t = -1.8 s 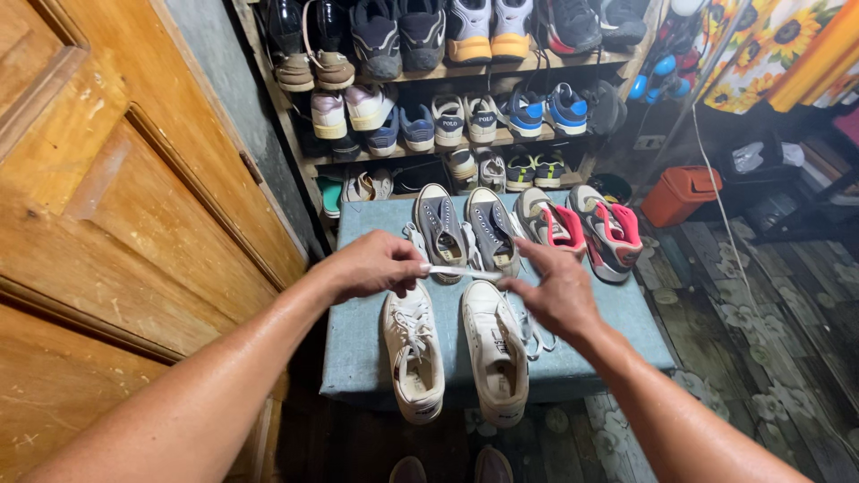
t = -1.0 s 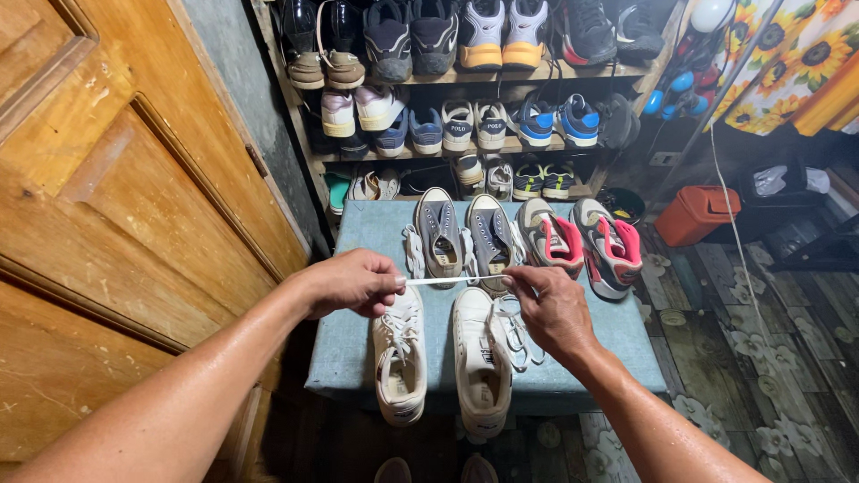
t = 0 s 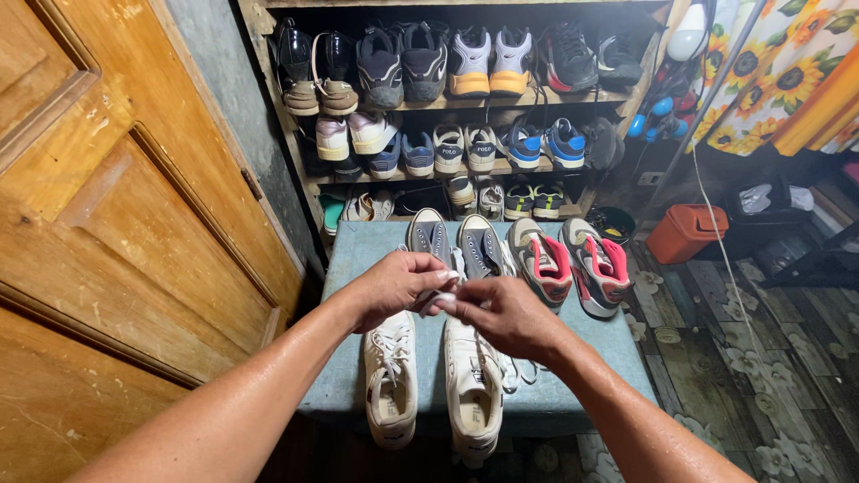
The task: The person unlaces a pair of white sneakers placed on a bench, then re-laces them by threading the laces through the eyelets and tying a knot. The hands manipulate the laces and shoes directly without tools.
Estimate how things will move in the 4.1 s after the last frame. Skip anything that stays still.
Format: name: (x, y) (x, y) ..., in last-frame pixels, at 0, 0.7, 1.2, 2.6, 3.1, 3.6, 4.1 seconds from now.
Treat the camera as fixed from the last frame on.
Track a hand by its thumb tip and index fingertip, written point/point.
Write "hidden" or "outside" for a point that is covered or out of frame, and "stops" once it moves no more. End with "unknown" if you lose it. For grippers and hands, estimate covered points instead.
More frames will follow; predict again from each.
white shoelace: (450, 291) (456, 277) (464, 283) (432, 268) (455, 283) (466, 276) (466, 293)
left hand: (448, 271)/(451, 283) (439, 261)/(439, 278) (456, 242)/(458, 284) (428, 214)/(440, 232) (466, 253)/(465, 270) (446, 240)/(458, 244) (461, 260)/(465, 277)
right hand: (445, 309)/(446, 312) (471, 278)/(481, 291) (473, 259)/(470, 253) (446, 316)/(460, 319) (462, 267)/(457, 254) (475, 287)/(474, 292) (472, 276)/(476, 290)

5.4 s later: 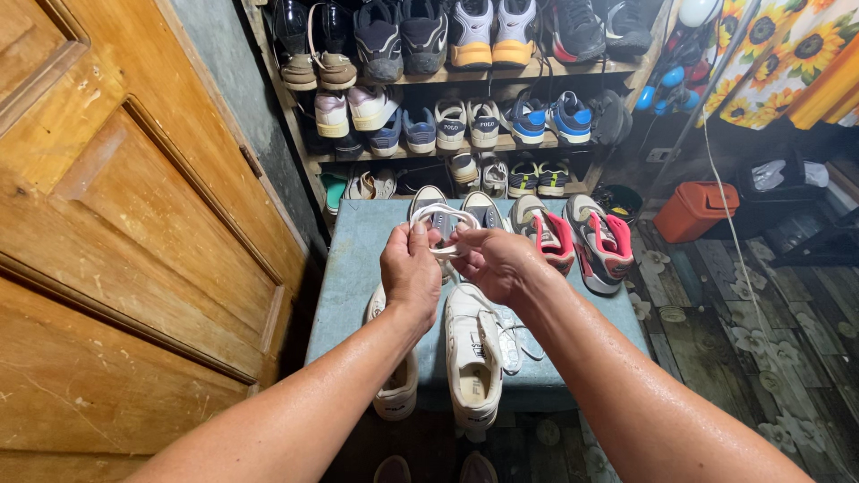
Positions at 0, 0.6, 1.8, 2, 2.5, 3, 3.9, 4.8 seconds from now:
white shoelace: (446, 235) (458, 232) (463, 257) (457, 256) (449, 261) (464, 261) (470, 260) (472, 256)
left hand: (418, 226)/(431, 230) (433, 216)/(463, 249) (459, 229)/(468, 220) (443, 222)/(451, 224) (438, 253)/(440, 240) (446, 264)/(443, 260) (448, 250)/(447, 237) (452, 246)/(446, 229)
right hand: (462, 230)/(457, 229) (456, 209)/(449, 199) (466, 270)/(459, 276) (469, 260)/(472, 274) (462, 252)/(461, 261) (484, 261)/(493, 252) (489, 258)/(495, 273) (493, 254)/(490, 261)

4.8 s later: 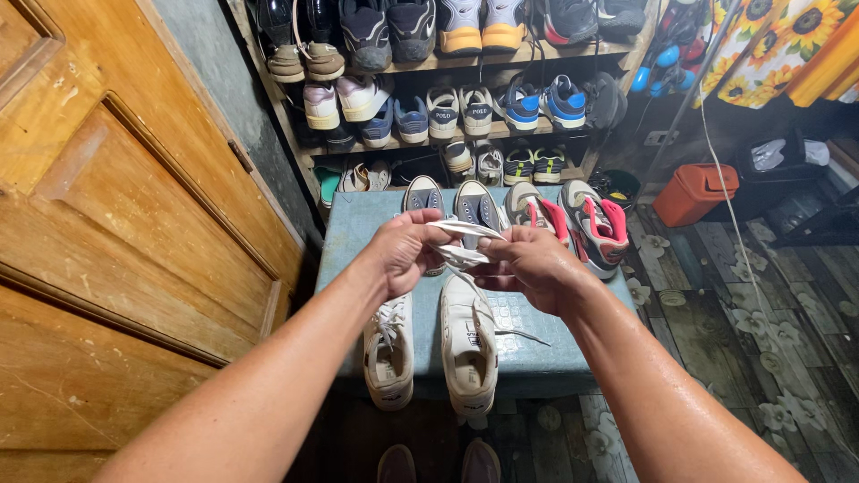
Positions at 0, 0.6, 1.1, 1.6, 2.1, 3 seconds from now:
white shoelace: (462, 244) (459, 251) (455, 246) (445, 251) (448, 257) (458, 251)
left hand: (443, 235)/(436, 218) (462, 225)/(475, 210) (449, 261)/(452, 261) (428, 243)/(447, 238) (444, 264)/(462, 216) (445, 251)/(455, 251)
right hand: (483, 242)/(479, 249) (454, 265)/(445, 265) (468, 221)/(469, 222) (461, 240)/(458, 235) (451, 283)/(472, 202) (477, 227)/(470, 216)

